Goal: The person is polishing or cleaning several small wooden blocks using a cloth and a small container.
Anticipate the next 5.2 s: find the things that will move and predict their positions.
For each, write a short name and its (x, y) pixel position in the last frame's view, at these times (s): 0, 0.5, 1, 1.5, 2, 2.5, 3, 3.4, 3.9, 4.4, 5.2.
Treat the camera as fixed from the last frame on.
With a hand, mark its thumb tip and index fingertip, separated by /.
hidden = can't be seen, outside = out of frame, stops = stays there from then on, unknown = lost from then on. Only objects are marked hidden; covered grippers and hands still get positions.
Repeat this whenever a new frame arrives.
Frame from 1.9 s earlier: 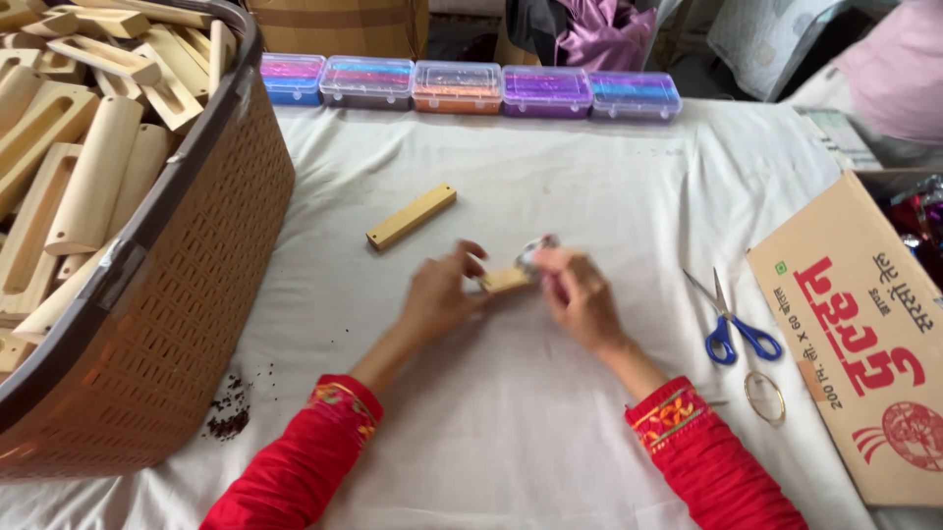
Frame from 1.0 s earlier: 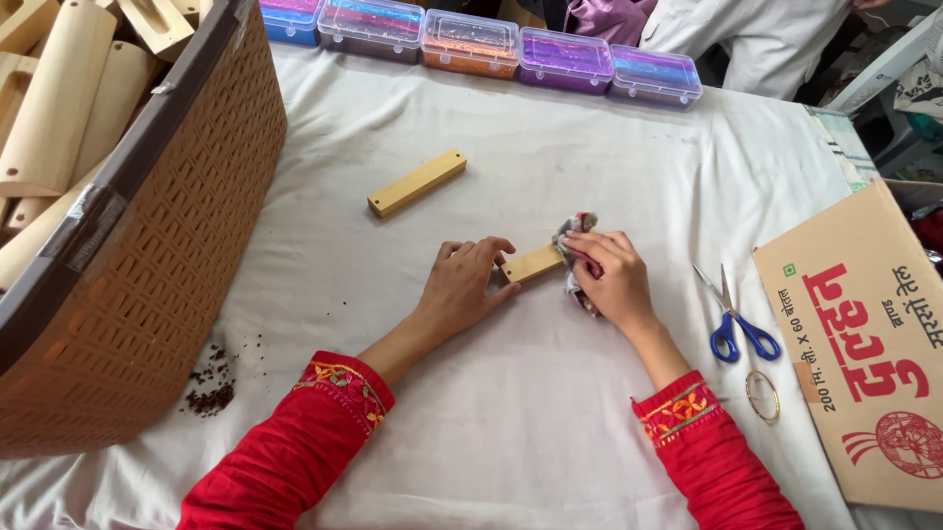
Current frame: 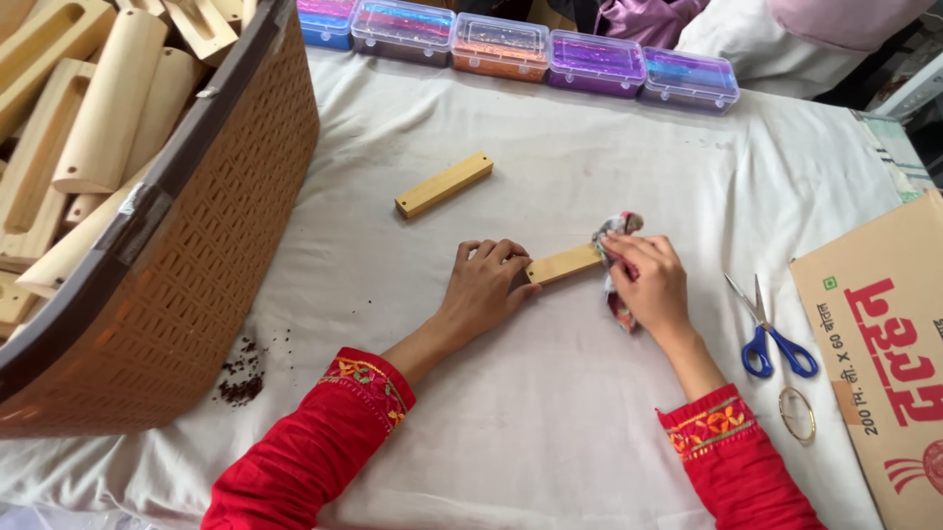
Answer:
floral cloth: (617, 253) (616, 254) (613, 253) (613, 259) (616, 250) (617, 249) (612, 247) (569, 249) (571, 250) (568, 245) (612, 256)
right hand: (615, 261)/(602, 240) (612, 265)/(601, 243) (610, 264)/(597, 241) (604, 268)/(597, 251) (607, 266)/(598, 247) (611, 264)/(602, 246) (604, 263)/(595, 248) (574, 283)/(558, 262) (572, 284)/(556, 264) (568, 280)/(547, 258) (614, 266)/(601, 246)

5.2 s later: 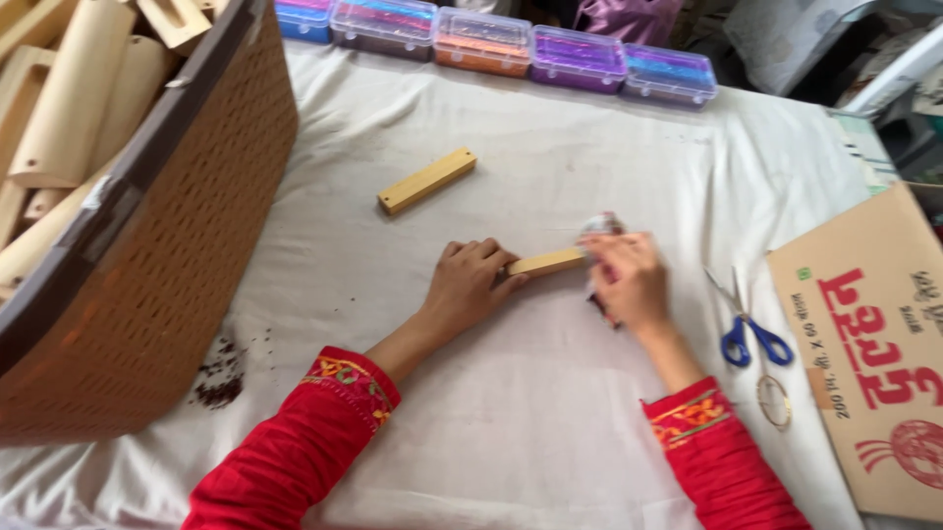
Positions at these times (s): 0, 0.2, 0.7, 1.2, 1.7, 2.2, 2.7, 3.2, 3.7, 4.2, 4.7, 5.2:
floral cloth: (598, 250) (546, 243) (570, 270) (586, 275) (574, 277) (569, 277) (589, 257) (582, 274) (585, 269) (587, 258) (594, 252) (604, 242)
left hand: (523, 278)/(517, 256) (518, 277)/(513, 265) (522, 291)/(528, 259) (529, 292)/(534, 250) (532, 295)/(536, 251) (535, 295)/(538, 250) (529, 291)/(526, 230) (525, 289)/(519, 233) (523, 290)/(522, 237) (523, 281)/(505, 258) stops
right hand: (601, 260)/(587, 240) (554, 283)/(536, 257) (566, 278)/(557, 269) (585, 271)/(575, 258) (573, 276)/(564, 260) (569, 280)/(564, 262) (589, 262)/(575, 246) (579, 271)/(568, 257) (578, 267)/(573, 253) (592, 267)/(579, 243) (599, 258)/(585, 238) (605, 255)/(597, 246)

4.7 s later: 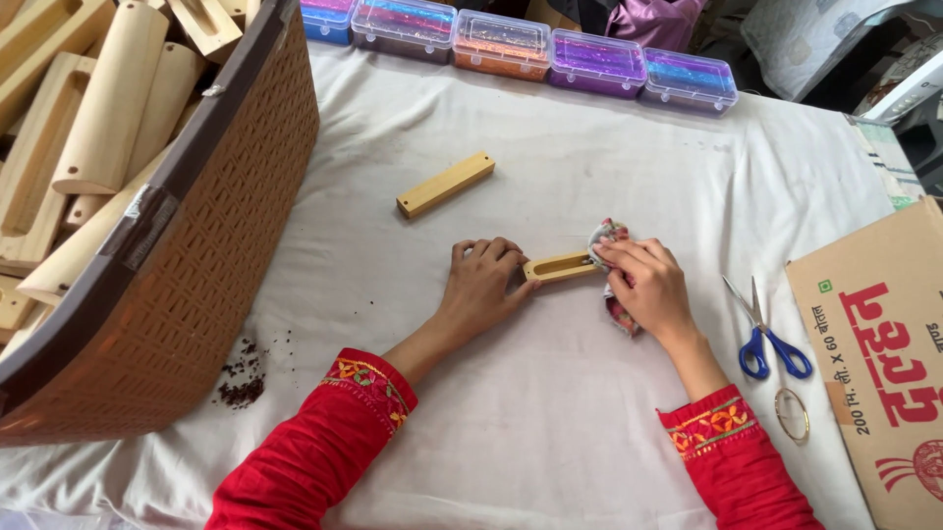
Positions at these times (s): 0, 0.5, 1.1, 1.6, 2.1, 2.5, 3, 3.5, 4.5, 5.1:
floral cloth: (609, 261) (618, 250) (571, 248) (579, 251) (569, 256) (602, 256) (589, 254) (592, 254) (592, 252) (553, 250)
right hand: (613, 267)/(599, 246) (619, 264)/(611, 254) (579, 282)/(560, 256) (584, 277)/(566, 259) (572, 284)/(559, 268) (613, 266)/(598, 254) (603, 270)/(588, 254) (591, 275)/(585, 266) (602, 275)/(587, 249) (575, 287)/(550, 256)

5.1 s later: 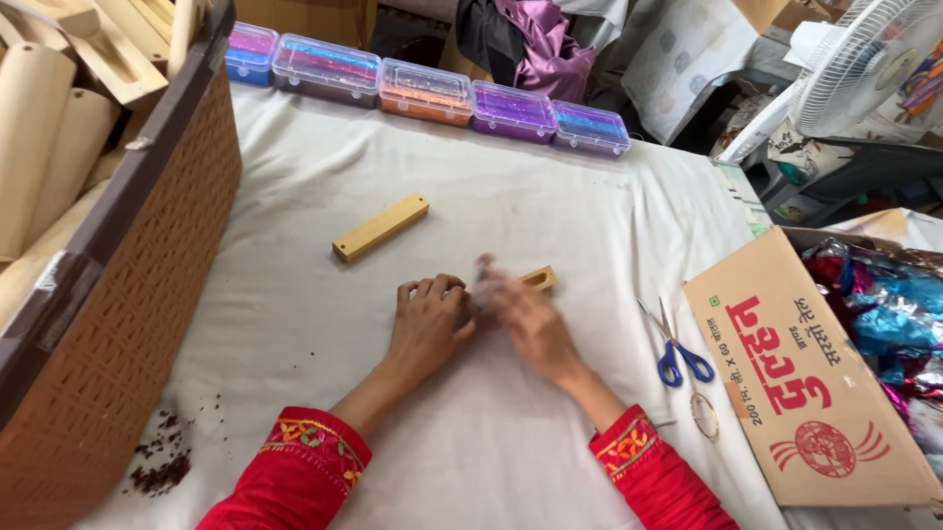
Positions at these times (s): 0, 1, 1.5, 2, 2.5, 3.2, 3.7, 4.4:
grooved wooden block: (514, 289) (506, 286) (504, 288) (512, 291) (506, 293) (508, 289) (500, 294) (496, 303)
floral cloth: (485, 281) (468, 284) (476, 283) (488, 282) (485, 285) (517, 278) (513, 285) (512, 290)
left hand: (474, 321)/(463, 299) (460, 306)/(459, 282) (463, 308)/(462, 272) (463, 306)/(463, 298) (471, 314)/(465, 276) (477, 316)/(464, 296) (468, 309)/(465, 283) (480, 319)/(470, 298)
right hand: (508, 315)/(482, 287) (489, 326)/(462, 302) (502, 317)/(479, 289) (518, 306)/(500, 290) (505, 325)/(486, 291) (529, 305)/(511, 282) (532, 303)/(509, 284) (522, 303)/(511, 288)

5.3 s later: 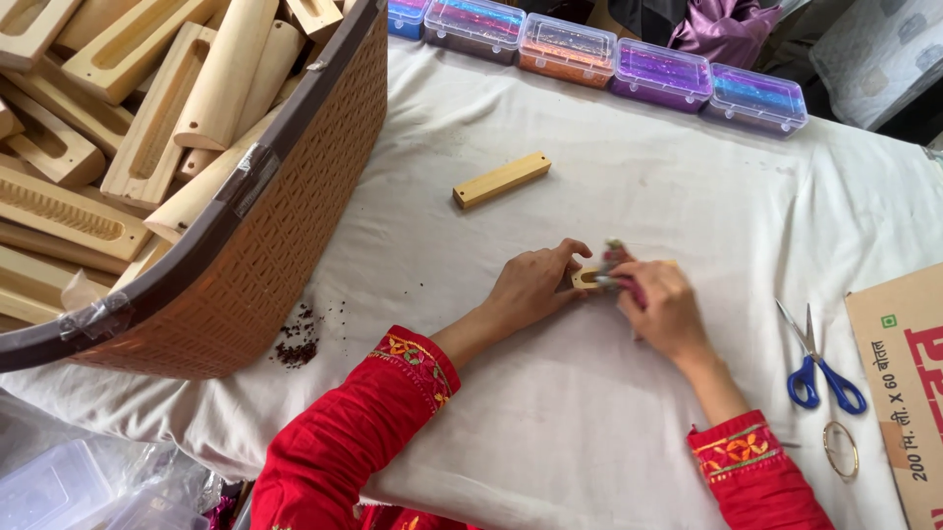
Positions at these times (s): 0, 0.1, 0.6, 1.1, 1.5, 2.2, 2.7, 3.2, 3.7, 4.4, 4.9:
grooved wooden block: (613, 277) (619, 276) (615, 264) (624, 270) (603, 285) (635, 266) (631, 260) (632, 263) (628, 274) (624, 280) (616, 283)
grooved wooden block: (501, 181) (501, 181) (501, 181) (501, 181) (501, 181) (501, 181) (501, 181) (501, 181) (501, 181) (501, 181) (535, 182)
floral cloth: (616, 269) (652, 279) (618, 258) (621, 264) (632, 275) (599, 266) (579, 254) (588, 264) (618, 260) (375, 195) (375, 195)
left hand: (587, 293)/(582, 253) (586, 293)/(583, 253) (585, 291)/(580, 242) (584, 291)/(570, 270) (572, 298)/(560, 275) (583, 276)/(571, 263) (580, 277)/(573, 251) (589, 281)/(579, 259) (579, 284)/(572, 272) (574, 286)/(574, 267) (566, 282)/(571, 263)
right hand: (627, 288)/(623, 270) (648, 279)/(647, 266) (633, 287)/(616, 257) (636, 283)/(626, 265) (637, 285)/(632, 271) (604, 290)/(594, 266) (602, 293)/(584, 256) (614, 299)/(590, 264) (626, 286)/(617, 271) (414, 174)/(418, 141) (546, 201)/(539, 174)

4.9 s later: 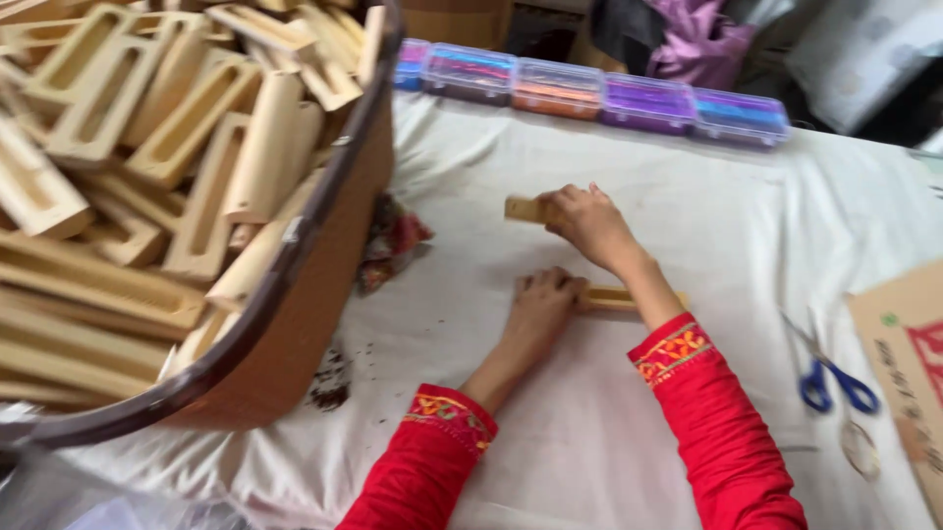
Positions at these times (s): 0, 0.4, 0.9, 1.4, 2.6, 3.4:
grooved wooden block: (545, 212) (644, 282) (630, 286) stops
left hand: (581, 303)/(584, 284) (597, 299)/(590, 223) (578, 285)/(596, 257) (581, 291)/(602, 250) (574, 287)/(597, 243) (582, 293)/(605, 240)
right hand: (555, 227)/(546, 202) (643, 286)/(627, 257) (642, 304)/(626, 273) (646, 306)/(639, 277) (654, 306)/(647, 274) (651, 305)/(644, 271)

